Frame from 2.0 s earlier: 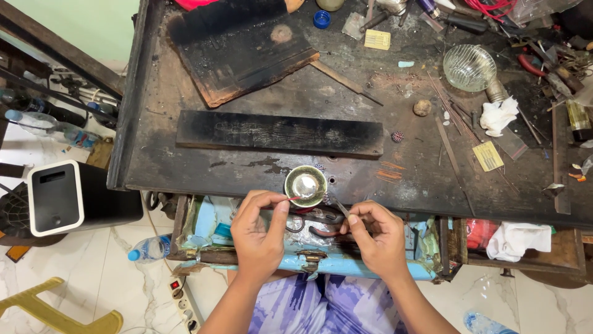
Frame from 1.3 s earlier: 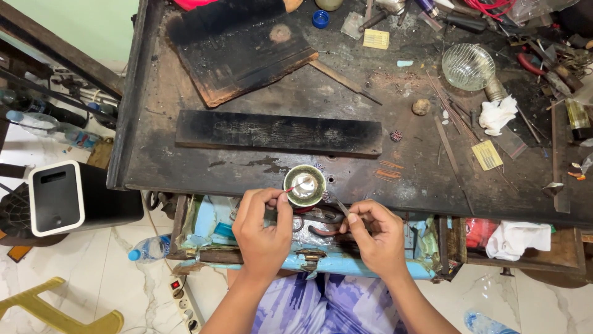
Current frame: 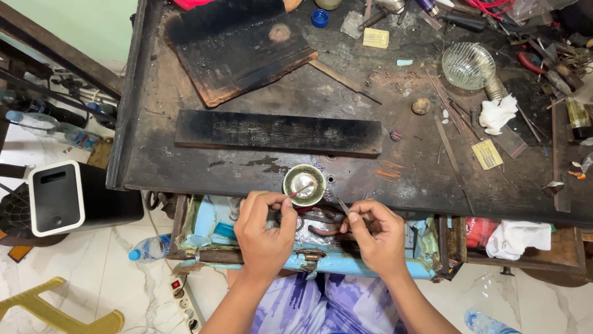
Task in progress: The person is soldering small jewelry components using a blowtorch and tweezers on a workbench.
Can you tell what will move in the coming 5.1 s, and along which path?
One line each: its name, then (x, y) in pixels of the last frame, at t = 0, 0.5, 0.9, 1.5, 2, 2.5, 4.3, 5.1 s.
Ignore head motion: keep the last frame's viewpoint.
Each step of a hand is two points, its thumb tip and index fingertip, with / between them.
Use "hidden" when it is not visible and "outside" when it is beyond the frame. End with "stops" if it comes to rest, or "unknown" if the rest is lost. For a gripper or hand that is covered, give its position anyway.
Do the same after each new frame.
round studded silver jewelry piece: (331, 197) (330, 197) (328, 197) (329, 197) (328, 197) (328, 197) (328, 198) (307, 161)

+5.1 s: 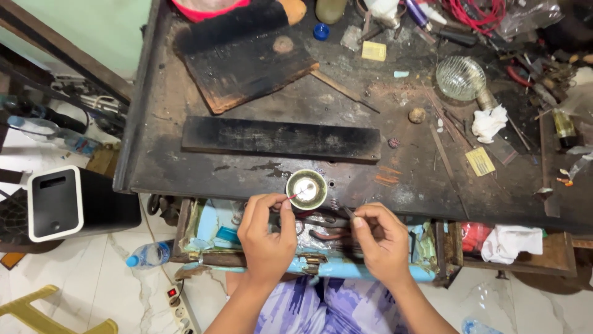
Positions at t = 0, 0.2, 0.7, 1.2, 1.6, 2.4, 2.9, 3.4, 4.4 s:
metal tweezers: (350, 214) (343, 189) (324, 124) (321, 126) (333, 121) (363, 182) stops
round studded silver jewelry piece: (309, 165) (304, 155) (290, 130) stops
long metal blowtorch: hidden hidden hidden hidden hidden hidden (4, 218) (313, 228) (320, 232)
teal lighter: (228, 235) (228, 235) (228, 235) (228, 235) (228, 235) (228, 235) (228, 235) (239, 242) (294, 213)
left hand: (283, 202)/(286, 199) (282, 205)/(282, 195) (276, 206)/(267, 190) (274, 206)/(267, 191) (272, 207)/(265, 192) (132, 116)/(130, 110) (61, 242)/(53, 235) (258, 265)/(238, 238) (279, 185)/(304, 209)
right hand: (359, 217)/(354, 218) (375, 182)/(372, 185) (326, 129)/(325, 125) (323, 130)/(323, 126) (337, 129)/(338, 122) (360, 205)/(362, 200) (206, 327)/(192, 276) (316, 283)/(306, 263) (313, 305)/(330, 254)

